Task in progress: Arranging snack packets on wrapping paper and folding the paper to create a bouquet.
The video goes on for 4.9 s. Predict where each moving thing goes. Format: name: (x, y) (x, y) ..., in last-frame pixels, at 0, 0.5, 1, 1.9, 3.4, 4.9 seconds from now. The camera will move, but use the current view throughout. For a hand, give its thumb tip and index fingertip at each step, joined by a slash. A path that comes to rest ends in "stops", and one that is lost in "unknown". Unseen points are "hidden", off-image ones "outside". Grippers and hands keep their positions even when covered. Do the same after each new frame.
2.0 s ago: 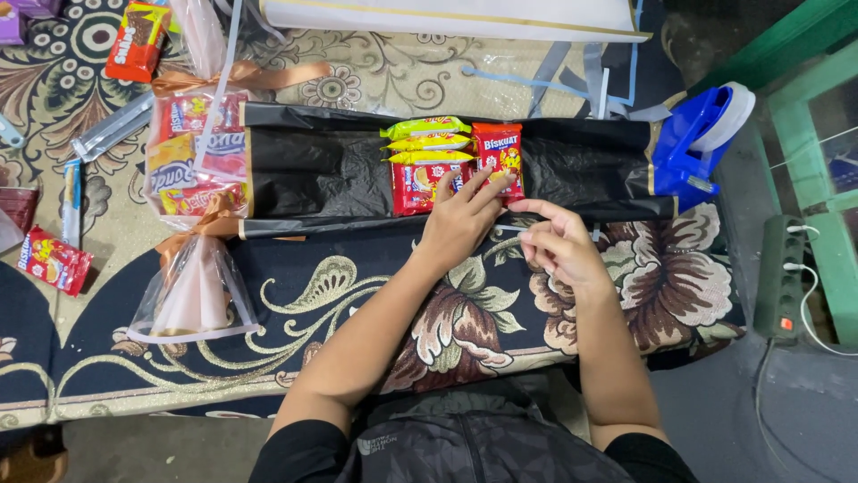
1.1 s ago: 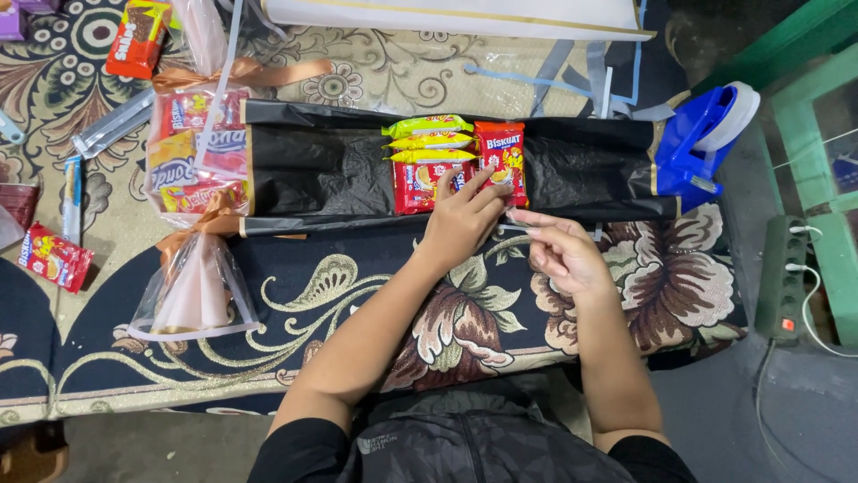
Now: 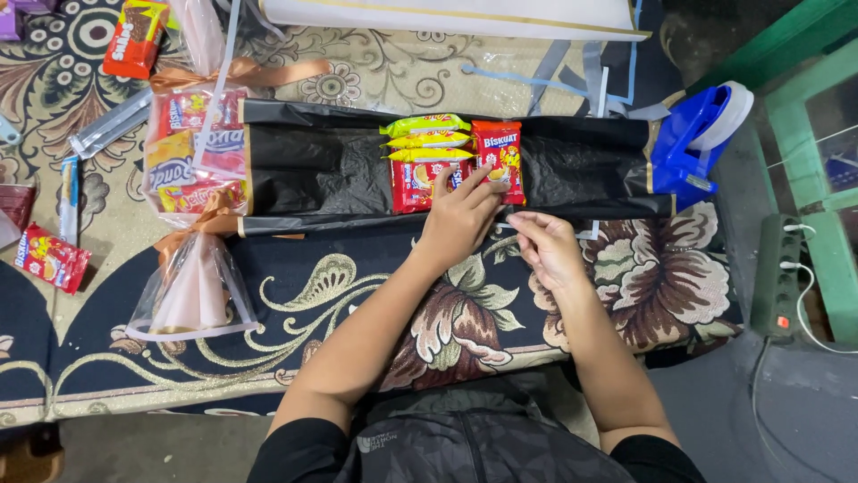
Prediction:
left hand: (504, 203)/(501, 200) (501, 204)/(498, 201) (500, 204)/(499, 200) (491, 214)/(486, 177) (430, 211)/(415, 204) (420, 208)/(404, 203)
right hand: (513, 219)/(511, 213) (512, 218)/(511, 213) (506, 214)/(508, 212) (500, 216)/(518, 191) (461, 203)/(460, 198) (451, 203)/(451, 198)

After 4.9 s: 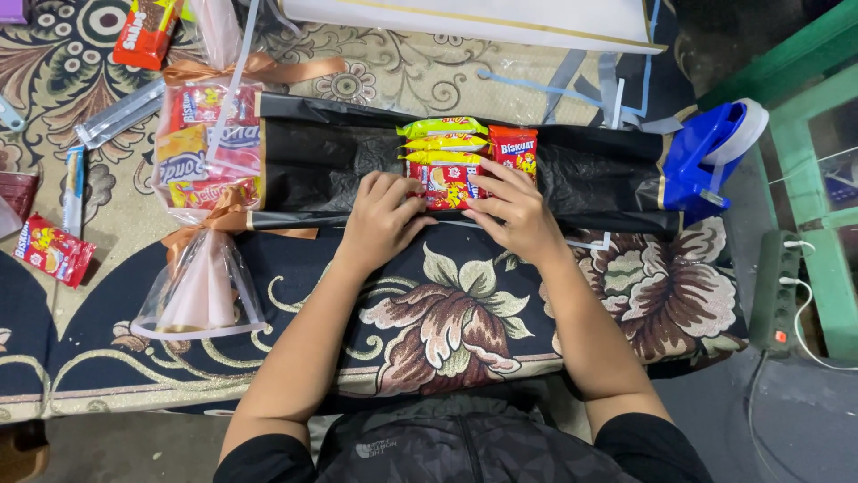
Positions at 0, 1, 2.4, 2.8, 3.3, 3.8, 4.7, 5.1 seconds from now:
right hand: (466, 209)/(467, 205) (683, 151)/(699, 140) (730, 195)/(724, 201) (714, 218)/(709, 218) (699, 218)/(692, 226) (689, 216)/(679, 221) (431, 246)/(426, 209) (443, 243)/(429, 211)

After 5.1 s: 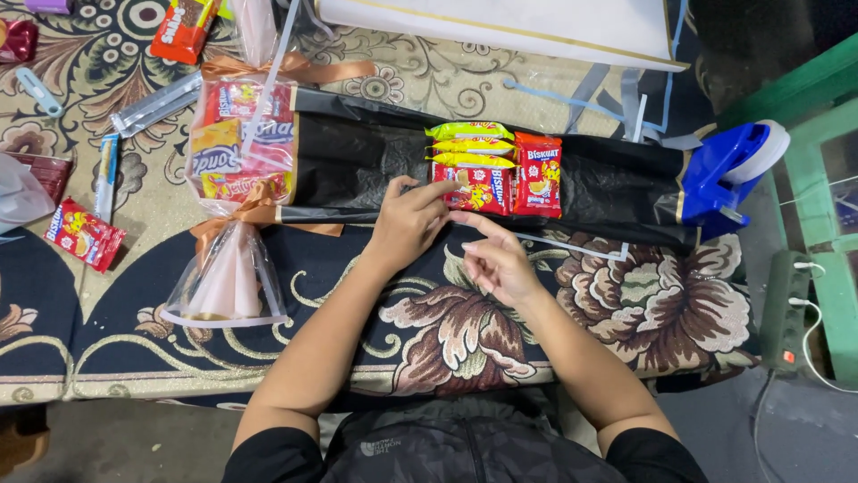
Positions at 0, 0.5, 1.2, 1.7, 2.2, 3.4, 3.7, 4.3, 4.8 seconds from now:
black wrapping paper with snack packets: (493, 172) (494, 174) (493, 174) (493, 173) (493, 172) (494, 173) (495, 174) (485, 179) (459, 195)
left hand: (455, 213)/(440, 217) (455, 215)/(443, 219) (448, 212)/(446, 216) (448, 212)/(446, 214) (447, 210)/(450, 207) (447, 212)/(451, 207) (437, 203)/(436, 197) (390, 231)/(397, 222) (372, 256)/(375, 248)
right hand: (467, 245)/(453, 213) (477, 244)/(455, 216) (477, 244)/(455, 216) (474, 248)/(453, 218) (467, 242)/(454, 217) (458, 220)/(470, 178) (495, 199)/(536, 153) (540, 186)/(551, 174) (523, 204)/(533, 186)

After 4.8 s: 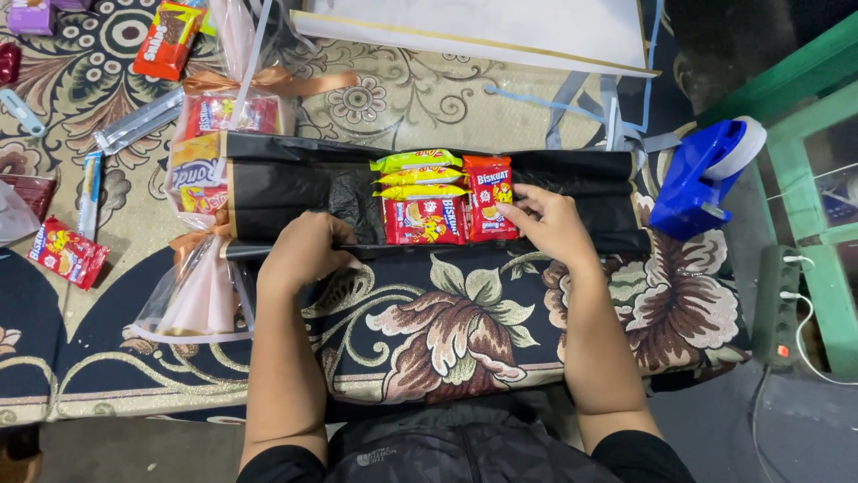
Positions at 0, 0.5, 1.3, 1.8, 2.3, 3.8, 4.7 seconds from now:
left hand: (355, 264)/(357, 256) (484, 208)/(464, 157) (520, 195)/(497, 143) (531, 195)/(520, 159) (523, 182)/(522, 169) (523, 191)/(520, 164) (519, 189)/(517, 162)
right hand: (503, 206)/(513, 189) (506, 209)/(513, 194) (512, 215)/(511, 194) (539, 174)/(546, 152) (537, 170)/(541, 152) (528, 201)/(530, 190) (528, 200)/(522, 177)

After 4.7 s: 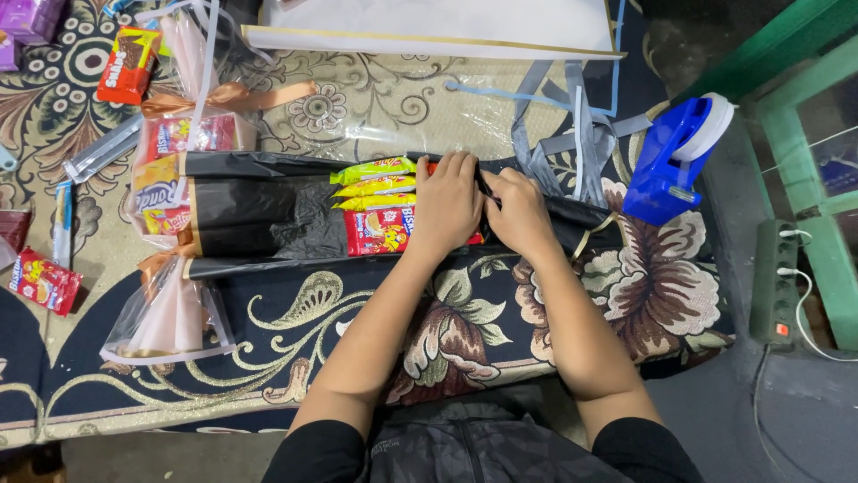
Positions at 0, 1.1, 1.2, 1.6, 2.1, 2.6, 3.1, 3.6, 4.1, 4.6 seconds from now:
left hand: (477, 187)/(474, 160) (477, 184)/(474, 145) (476, 186)/(469, 151) (477, 184)/(470, 158) (475, 183)/(473, 137) (487, 216)/(495, 177) (487, 197)/(486, 192) stops
right hand: (490, 197)/(483, 174) (486, 205)/(486, 207) (486, 204)/(485, 205) (483, 206)/(478, 194) (485, 207)/(489, 215) (494, 215)/(500, 211) (520, 195)/(521, 190) (515, 230)/(527, 212) (556, 267)/(574, 236) (488, 250)/(488, 244)

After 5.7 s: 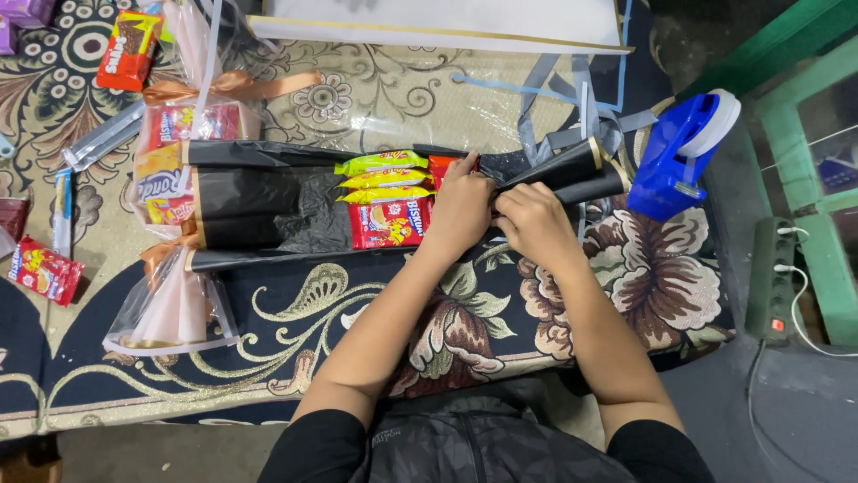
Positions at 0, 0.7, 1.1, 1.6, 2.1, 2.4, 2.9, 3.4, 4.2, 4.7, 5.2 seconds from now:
left hand: (490, 196)/(490, 194) (495, 192)/(491, 192) (497, 191)/(495, 190) (496, 194)/(497, 193) (491, 203)/(496, 194) (485, 180)/(487, 167) (497, 234)/(496, 217) (485, 248)/(487, 249) (463, 217)/(467, 175) (471, 165)/(478, 148) (477, 162)/(475, 162)
right hand: (499, 217)/(496, 210) (526, 205)/(526, 195) (515, 203)/(510, 194) (506, 195)/(507, 194) (507, 193)/(496, 180) (497, 206)/(502, 195) (503, 200)/(505, 191) (500, 204)/(505, 196) (490, 208)/(495, 200) stops

